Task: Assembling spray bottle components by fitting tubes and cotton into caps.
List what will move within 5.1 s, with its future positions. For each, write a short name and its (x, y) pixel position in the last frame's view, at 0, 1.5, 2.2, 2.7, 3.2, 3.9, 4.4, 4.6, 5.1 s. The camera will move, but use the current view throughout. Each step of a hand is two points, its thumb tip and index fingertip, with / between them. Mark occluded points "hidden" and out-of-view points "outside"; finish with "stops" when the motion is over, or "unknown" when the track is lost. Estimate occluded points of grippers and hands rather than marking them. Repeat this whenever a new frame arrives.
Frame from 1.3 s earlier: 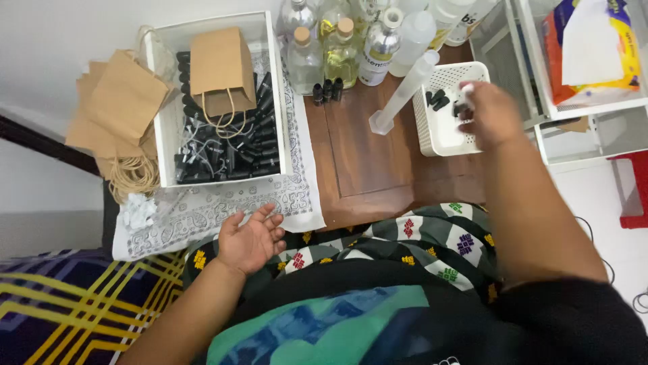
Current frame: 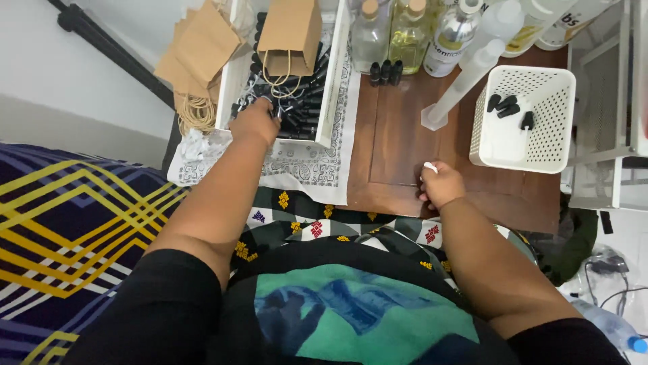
crumpled white tissue: (430, 166) (376, 226) (355, 240) (351, 267) (346, 257) (330, 250) (332, 236) (336, 235) (336, 231)
black spray pump with dip tube: hidden (358, 215) (327, 227) (314, 244) (313, 259) (302, 252) (302, 235) stops
small clear plastic cap: hidden hidden (335, 230) (326, 257) (329, 245) (323, 229) (326, 225) (326, 219) (325, 224)
left hand: (276, 120)/(270, 111) (289, 176)/(291, 183) (319, 219)/(328, 221) (326, 227)/(339, 228) (327, 236)/(337, 233) (322, 233)/(324, 217) (326, 228)/(325, 216) (321, 219)/(322, 211) (331, 230)/(329, 218)
right hand: (423, 171)/(421, 172) (377, 206)/(365, 218) (319, 237)/(332, 233) (322, 269)/(321, 238) (326, 258)/(327, 225) (336, 254)/(328, 244) (335, 246)/(337, 236) (332, 240)/(328, 225) (340, 234)/(334, 222)

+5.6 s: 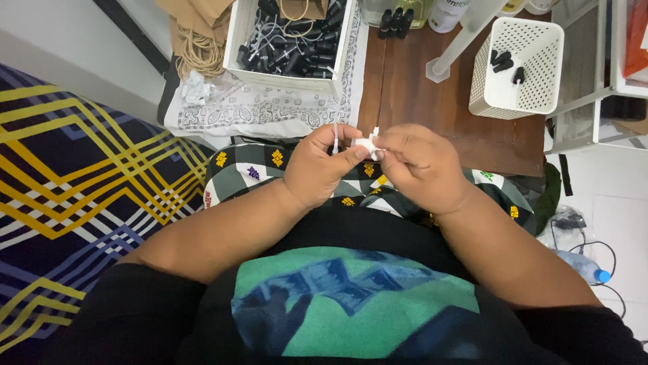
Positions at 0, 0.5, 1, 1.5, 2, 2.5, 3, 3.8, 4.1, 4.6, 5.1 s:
crumpled white tissue: (369, 145) (382, 155) (377, 148) (374, 152) (370, 157) (372, 154) (373, 155) (373, 152) (377, 159) (369, 149) (368, 146)
black spray pump with dip tube: (334, 151) (338, 157) (333, 153) (332, 155) (334, 161) (333, 157) (335, 161) (332, 156) (336, 172) (332, 156) (333, 158)
small clear plastic cap: (359, 145) (364, 154) (359, 147) (359, 150) (363, 157) (362, 152) (366, 153) (366, 150) (369, 161) (362, 147) (352, 146)
left hand: (365, 148)/(358, 135) (370, 159)/(364, 142) (367, 154)/(360, 137) (368, 158)/(364, 138) (369, 160)/(368, 143) (372, 161)/(363, 136) (371, 156)/(369, 136) (367, 150)/(366, 139) (375, 168)/(376, 152) (363, 146)/(364, 139) (359, 157)/(359, 131)
right hand: (381, 148)/(373, 142) (385, 161)/(388, 153) (387, 153)/(382, 138) (382, 160)/(383, 148) (378, 163)/(380, 156) (384, 160)/(385, 154) (380, 160)/(384, 158) (381, 159)/(386, 157) (383, 161)/(381, 165) (376, 156)/(382, 154) (377, 148)/(378, 149)

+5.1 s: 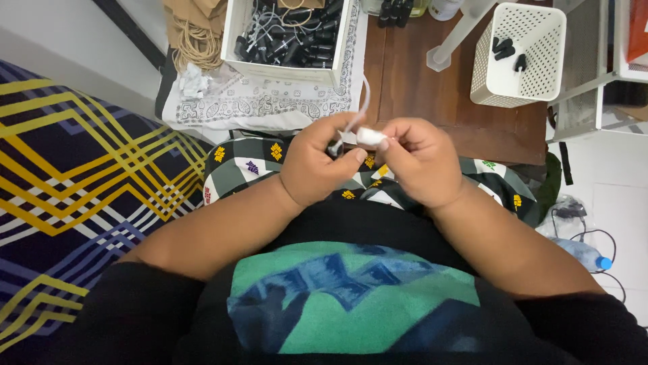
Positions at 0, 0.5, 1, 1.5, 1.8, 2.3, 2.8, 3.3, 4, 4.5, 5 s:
crumpled white tissue: (371, 137) (374, 152) (363, 142) (382, 110) (387, 100) (406, 130) (457, 123) (439, 117) (388, 115) (390, 108) (388, 107)
black spray pump with dip tube: (335, 149) (336, 159) (334, 147) (350, 112) (348, 105) (367, 128) (402, 131) (390, 123) (356, 122) (348, 117) (355, 120)
small clear plastic cap: (354, 137) (364, 150) (355, 138) (372, 106) (377, 93) (392, 118) (445, 118) (429, 113) (380, 111) (374, 99) (380, 103)
left hand: (362, 148)/(362, 121) (371, 156)/(375, 143) (357, 141)/(350, 142) (391, 120)/(388, 101) (381, 98)/(380, 99) (401, 120)/(398, 117) (454, 141)/(440, 101) (439, 126)/(436, 95) (395, 120)/(386, 107) (381, 110)/(372, 79) (387, 109)/(380, 94)
right hand: (380, 139)/(381, 139) (376, 152)/(374, 154) (365, 149)/(368, 148) (389, 112)/(391, 116) (397, 110)/(397, 102) (409, 138)/(416, 129) (468, 137)/(474, 129) (435, 125)/(446, 116) (394, 133)/(403, 119) (384, 127)/(404, 93) (400, 118)/(393, 116)

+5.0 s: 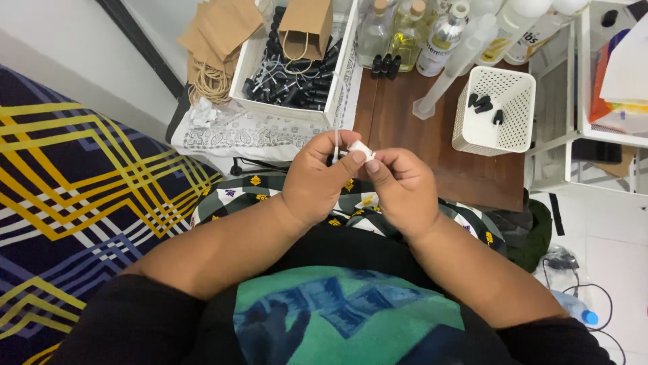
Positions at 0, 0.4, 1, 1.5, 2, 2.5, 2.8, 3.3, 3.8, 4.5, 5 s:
crumpled white tissue: (362, 151) (401, 163) (392, 170) (377, 167) (365, 157) (345, 168) (353, 171) (388, 177) (408, 174) (494, 109) (490, 89)
black spray pump with dip tube: (333, 160) (366, 156) (360, 153) (354, 155) (338, 159) (326, 158) (327, 156) (355, 162) (375, 154) (335, 156) (336, 147)
small clear plastic cap: (355, 147) (380, 158) (383, 152) (368, 156) (350, 154) (337, 156) (343, 161) (374, 172) (386, 170) (484, 110) hidden
left hand: (361, 153)/(356, 139) (376, 158)/(390, 139) (372, 151)/(379, 137) (366, 159)/(373, 145) (351, 160)/(360, 152) (331, 154)/(348, 149) (332, 156)/(344, 147) (367, 163)/(374, 152) (380, 157)/(382, 162) (344, 141)/(347, 137) (346, 135)/(348, 131)
right hand: (372, 161)/(367, 159) (403, 166)/(413, 160) (385, 172)/(386, 161) (376, 168)/(374, 156) (363, 159)/(364, 148) (341, 171)/(339, 161) (348, 173)/(347, 162) (382, 175)/(370, 159) (392, 171)/(391, 157) (487, 110)/(494, 106) (486, 87)/(489, 83)

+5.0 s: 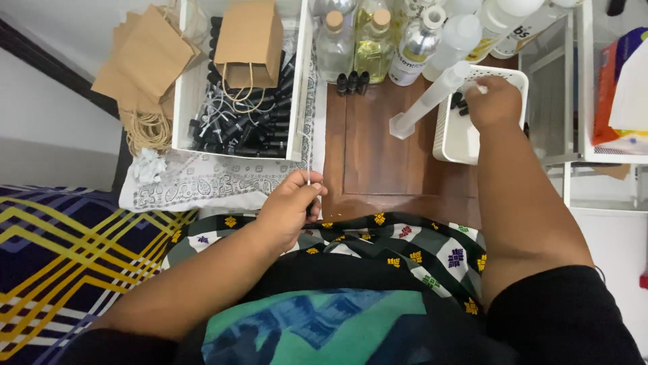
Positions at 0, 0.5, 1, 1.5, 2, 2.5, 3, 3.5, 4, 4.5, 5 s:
crumpled white tissue: (481, 89) (484, 85) (475, 96) (387, 162) (401, 177) (397, 150) (394, 127) (417, 104) (407, 100) (355, 177) (389, 245)
black spray pump with dip tube: (309, 203) (303, 207) (305, 200) (334, 210) (316, 226) (281, 213) (268, 184) (250, 182) (268, 185) (331, 215) (372, 259)
translucent plastic graduated cylinder: (431, 97) (431, 97) (431, 97) (376, 107) (354, 153) (347, 142) (356, 135) (432, 73) (418, 59) (418, 67) (418, 67)
left hand: (318, 188)/(320, 180) (310, 190)/(314, 184) (307, 185)/(318, 178) (334, 208)/(338, 201) (321, 208)/(318, 200) (286, 197)/(281, 189) (272, 168)/(264, 161) (258, 175)/(250, 169) (272, 178)/(267, 173) (334, 204)/(339, 205) (376, 241)/(372, 252)
right hand: (475, 88)/(479, 81) (477, 86)/(477, 80) (463, 96)/(465, 96) (389, 152)/(379, 148) (392, 177)/(390, 175) (380, 134)/(379, 118) (387, 128)/(387, 111) (405, 97)/(414, 90) (392, 96)/(412, 79) (360, 183)/(346, 158) (387, 250)/(373, 244)

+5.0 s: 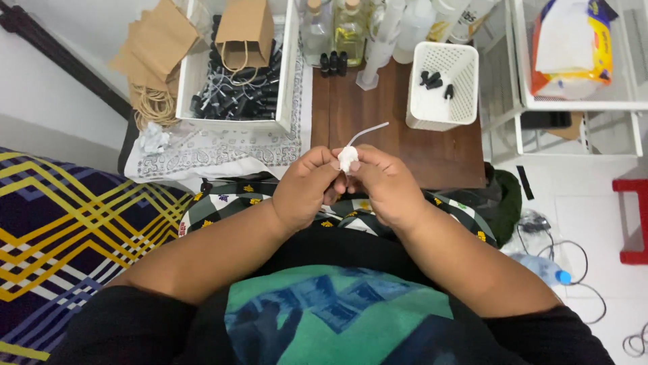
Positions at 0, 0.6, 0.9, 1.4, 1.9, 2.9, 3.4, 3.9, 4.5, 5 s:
crumpled white tissue: (348, 158) (337, 172) (332, 166) (405, 127) (325, 189) (337, 200) (338, 191) (347, 194) (348, 195) (323, 176)
black spray pump with dip tube: (336, 174) (326, 184) (316, 192) (281, 210) (296, 180) (313, 200) (315, 191) (323, 193) (324, 195) (307, 210)
left hand: (340, 161)/(337, 171) (335, 179)/(335, 189) (319, 189)/(316, 198) (293, 186)/(293, 194) (279, 167)/(284, 158) (305, 177)/(312, 164) (310, 179)/(322, 175) (319, 181)/(328, 176) (319, 180)/(324, 176) (314, 182)/(319, 196)
right hand: (347, 163)/(336, 159) (328, 180)/(328, 178) (324, 168)/(321, 168) (418, 124)/(408, 127) (312, 197)/(307, 180) (302, 220)/(311, 188) (301, 211)/(307, 180) (312, 212)/(319, 179) (314, 214)/(319, 177) (321, 188)/(313, 166)

